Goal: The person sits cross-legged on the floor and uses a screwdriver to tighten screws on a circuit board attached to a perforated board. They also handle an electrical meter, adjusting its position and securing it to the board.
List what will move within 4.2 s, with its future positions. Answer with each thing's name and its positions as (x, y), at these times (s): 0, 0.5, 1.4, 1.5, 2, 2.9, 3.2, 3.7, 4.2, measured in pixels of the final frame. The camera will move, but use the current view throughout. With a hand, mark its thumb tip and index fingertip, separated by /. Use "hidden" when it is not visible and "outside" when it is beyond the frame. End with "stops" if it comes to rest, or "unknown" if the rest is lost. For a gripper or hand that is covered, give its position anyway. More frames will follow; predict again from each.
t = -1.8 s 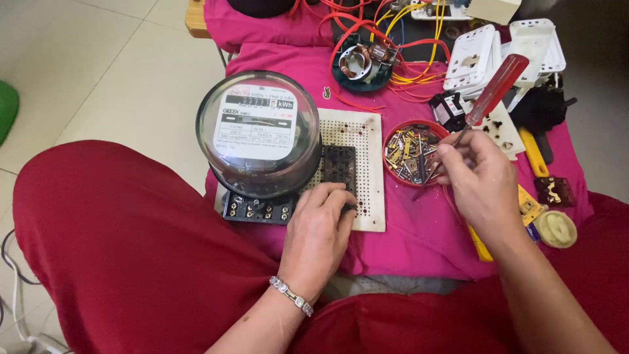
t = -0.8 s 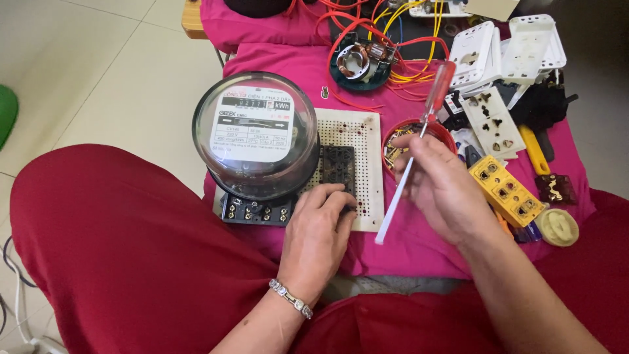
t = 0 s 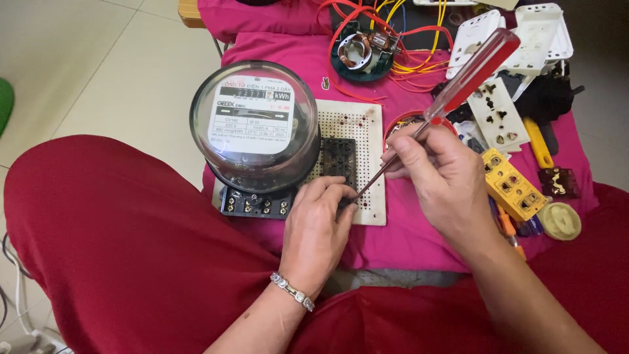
red-handled screwdriver: (437, 113) (423, 118) (407, 127) (413, 122) (394, 122) (385, 132) (387, 126) (398, 115) (390, 113)
right hand: (401, 143)/(391, 141) (390, 154)/(383, 148) (367, 164)/(374, 159) (374, 164)/(373, 153) (377, 174)/(372, 168) (368, 172)/(375, 170) (365, 168)/(376, 164) (395, 132)/(374, 81) (372, 134)/(367, 101)

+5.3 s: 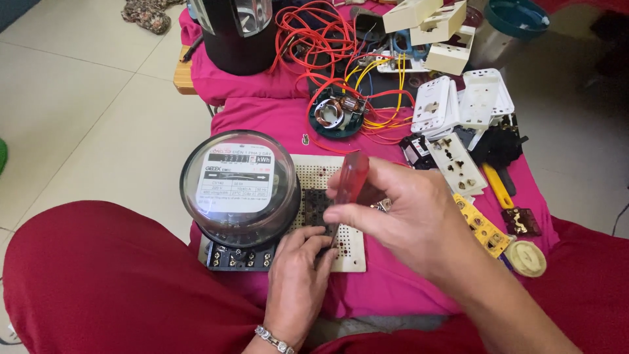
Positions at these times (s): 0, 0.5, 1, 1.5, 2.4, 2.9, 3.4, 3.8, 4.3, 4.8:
red-handled screwdriver: (345, 194) (348, 202) (345, 190) (354, 185) (450, 165) (439, 166) (420, 173) (409, 170) (397, 182) (363, 180)
black socket block: (316, 212) (316, 214) (316, 213) (318, 212) (324, 219) stops
left hand: (332, 256)/(331, 244) (333, 256)/(331, 245) (333, 257)/(331, 245) (331, 255)/(332, 241) (328, 261)/(321, 221) (330, 264)/(323, 227) stops
right hand: (332, 218)/(332, 187) (345, 228)/(332, 204) (333, 217)/(330, 189) (339, 208)/(335, 182) (432, 172)/(431, 153) (423, 175)/(423, 154) (403, 184)/(406, 160) (390, 186)/(393, 159) (380, 204)/(367, 183) (347, 203)/(342, 184)

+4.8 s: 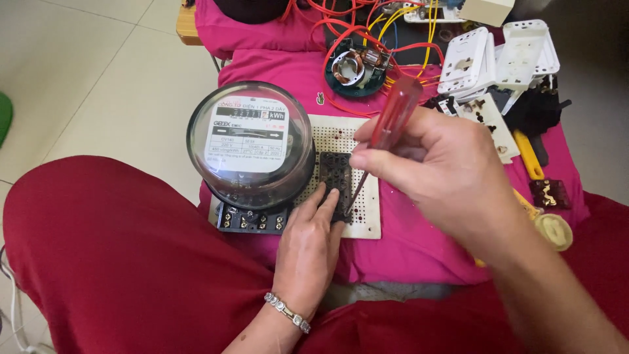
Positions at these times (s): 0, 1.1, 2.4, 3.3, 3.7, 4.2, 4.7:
red-handled screwdriver: (384, 138) (392, 151) (367, 184) (363, 146) (364, 134) (351, 146) (373, 150)
left hand: (339, 229)/(332, 193) (338, 230)/(331, 193) (355, 221)/(356, 212) (352, 225)/(355, 215) stops
right hand: (365, 163)/(359, 142) (378, 181)/(361, 157) (349, 101)/(351, 164) (308, 123)/(274, 142) (312, 122)/(297, 84) (288, 113)/(262, 136) (328, 162)/(285, 151)

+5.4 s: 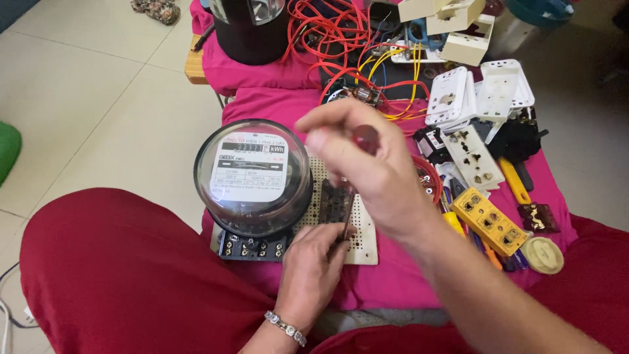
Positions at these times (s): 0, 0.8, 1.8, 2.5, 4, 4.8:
red-handled screwdriver: (360, 162) (347, 177) (340, 176) (367, 162) (367, 192) (354, 179)
left hand: (345, 249)/(350, 232) (342, 251)/(351, 232) (346, 250)/(353, 236) (342, 251)/(348, 232) (347, 259)/(345, 214) (348, 256)/(344, 211)
right hand: (317, 145)/(303, 132) (302, 128)/(292, 126) (291, 182)/(265, 165) (333, 119)/(315, 124) (349, 199)/(357, 183) (339, 185)/(342, 174)

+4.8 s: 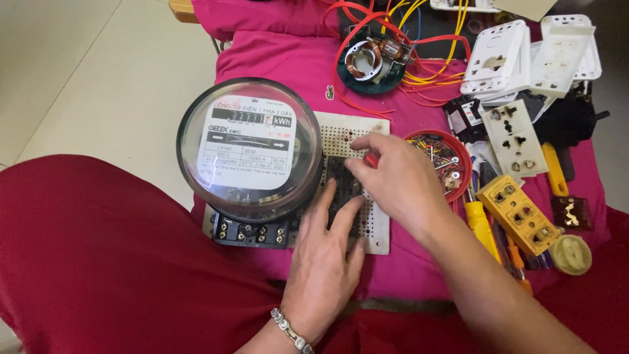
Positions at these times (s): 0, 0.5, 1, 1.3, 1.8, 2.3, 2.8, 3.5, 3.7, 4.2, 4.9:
red-handled screwdriver: (372, 158) (380, 125) (373, 128) (367, 129) (361, 134) (353, 138) (414, 133) (405, 187) (390, 192) stops
left hand: (359, 248)/(359, 198) (359, 247)/(362, 202) (357, 245)/(360, 201) (357, 245)/(358, 203) (358, 245)/(359, 207) (357, 245)/(358, 207) (343, 251)/(344, 202) (341, 255)/(332, 204) (342, 253)/(331, 204) (327, 252)/(328, 206) (329, 252)/(327, 210)
right hand: (354, 165)/(357, 150) (352, 139)/(354, 146) (348, 145)/(355, 153) (348, 147)/(355, 157) (345, 154)/(353, 162) (340, 162)/(347, 160) (388, 145)/(388, 154) (389, 197)/(387, 185) (372, 200)/(369, 176) (367, 208)/(370, 177) (365, 209)/(369, 177)

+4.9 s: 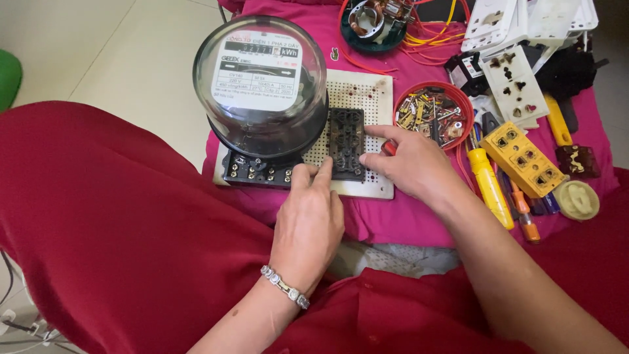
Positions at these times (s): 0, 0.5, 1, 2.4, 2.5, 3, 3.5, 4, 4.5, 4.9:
red-handled screwdriver: (390, 148) (387, 150) (385, 152) (384, 155) (384, 155) (442, 134) (402, 171) (402, 168) (402, 171) (399, 160)
black socket block: (346, 145) (343, 132) (342, 130) stops
left hand: (330, 197)/(328, 159) (369, 195)/(351, 133) (362, 177)/(355, 128) (366, 182)/(355, 134) stops
right hand: (365, 161)/(368, 134) (366, 160)/(365, 133) (365, 161)/(366, 135) (369, 166)/(366, 117) (369, 166)/(365, 117) (406, 145)/(403, 137) (405, 183)/(401, 175) (399, 183)/(400, 175) (399, 186)/(405, 180) (390, 171)/(398, 150)

